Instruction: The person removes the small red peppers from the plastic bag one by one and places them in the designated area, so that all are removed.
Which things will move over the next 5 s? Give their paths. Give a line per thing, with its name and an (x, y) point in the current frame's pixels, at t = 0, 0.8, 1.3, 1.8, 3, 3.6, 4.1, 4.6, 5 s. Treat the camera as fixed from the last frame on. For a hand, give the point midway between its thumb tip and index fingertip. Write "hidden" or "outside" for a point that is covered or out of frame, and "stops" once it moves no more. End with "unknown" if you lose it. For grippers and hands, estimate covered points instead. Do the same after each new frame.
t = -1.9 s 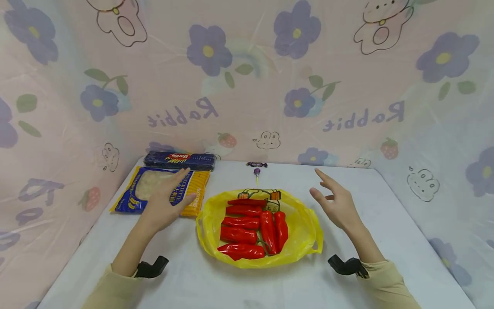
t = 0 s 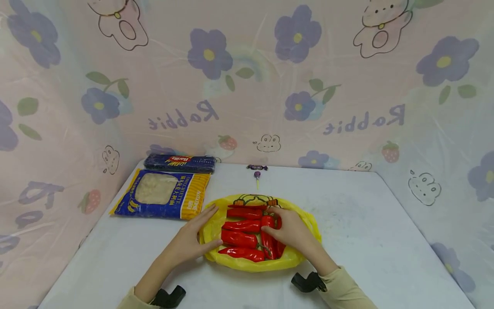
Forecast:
small red pepper: (269, 237) (264, 237) (263, 236) (262, 234) (288, 205) (303, 190) (298, 191) stops
right hand: (267, 222) (259, 226) (259, 227) (256, 224) (293, 190) (309, 176) (301, 179) stops

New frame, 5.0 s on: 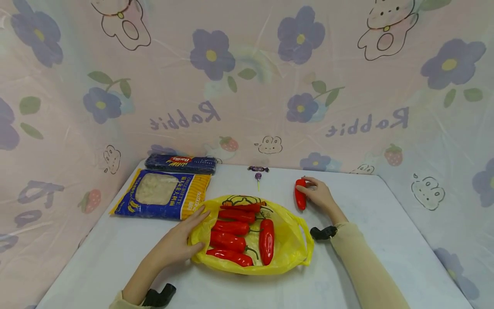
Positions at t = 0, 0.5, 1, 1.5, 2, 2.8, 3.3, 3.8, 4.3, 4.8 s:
right hand: (303, 182) (303, 182) (307, 181) (308, 179) (301, 186) (258, 228) (261, 229) (266, 230) stops

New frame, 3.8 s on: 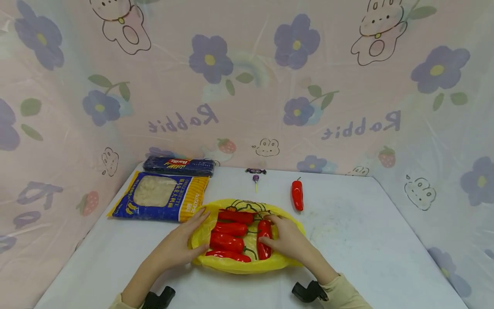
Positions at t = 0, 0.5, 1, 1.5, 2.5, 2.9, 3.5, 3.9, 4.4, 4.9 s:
small red pepper: (264, 239) (263, 238) (265, 237) (265, 237) (260, 238) (261, 237) (280, 214) (299, 200) (317, 192) (324, 194)
right hand: (264, 230) (260, 231) (263, 230) (262, 231) (257, 230) (258, 228) (282, 204) (305, 188) (323, 180) (328, 183)

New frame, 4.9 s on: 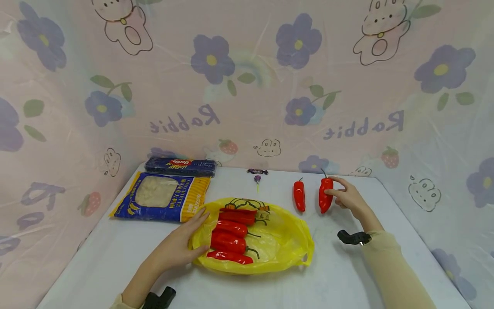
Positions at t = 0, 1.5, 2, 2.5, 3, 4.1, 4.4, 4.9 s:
right hand: (330, 184) (328, 189) (328, 188) (330, 180) (296, 193) (234, 267) (235, 267) (241, 272)

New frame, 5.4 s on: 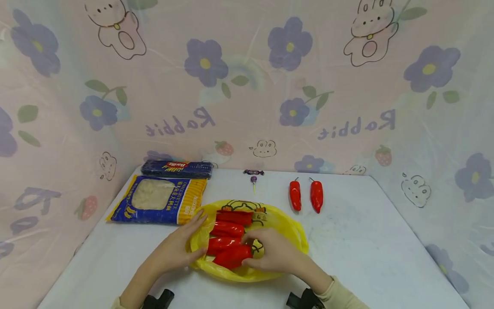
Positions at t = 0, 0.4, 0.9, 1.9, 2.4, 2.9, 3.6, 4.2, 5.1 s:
small red pepper: (233, 256) (243, 251) (250, 242) (289, 215) (322, 204) (341, 203) stops
right hand: (243, 258) (248, 246) (259, 228) (298, 195) (332, 184) (346, 184) (349, 186) (351, 186) (349, 191)

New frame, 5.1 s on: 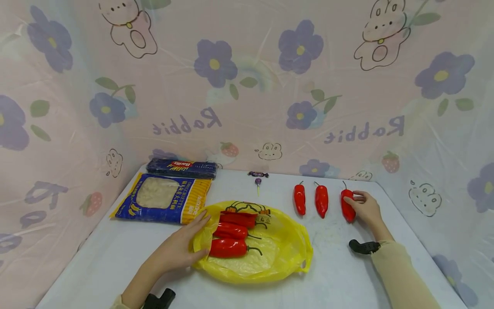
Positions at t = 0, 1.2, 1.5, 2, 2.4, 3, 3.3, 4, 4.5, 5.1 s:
small red pepper: (228, 248) (228, 248) (228, 248) (228, 248) (228, 248) (228, 249) (228, 249) (229, 249) (231, 245) (253, 235)
right hand: (355, 196) (327, 186) (299, 196) (261, 210) (246, 219) (237, 247) (238, 251) (241, 257) (244, 248) (256, 229)

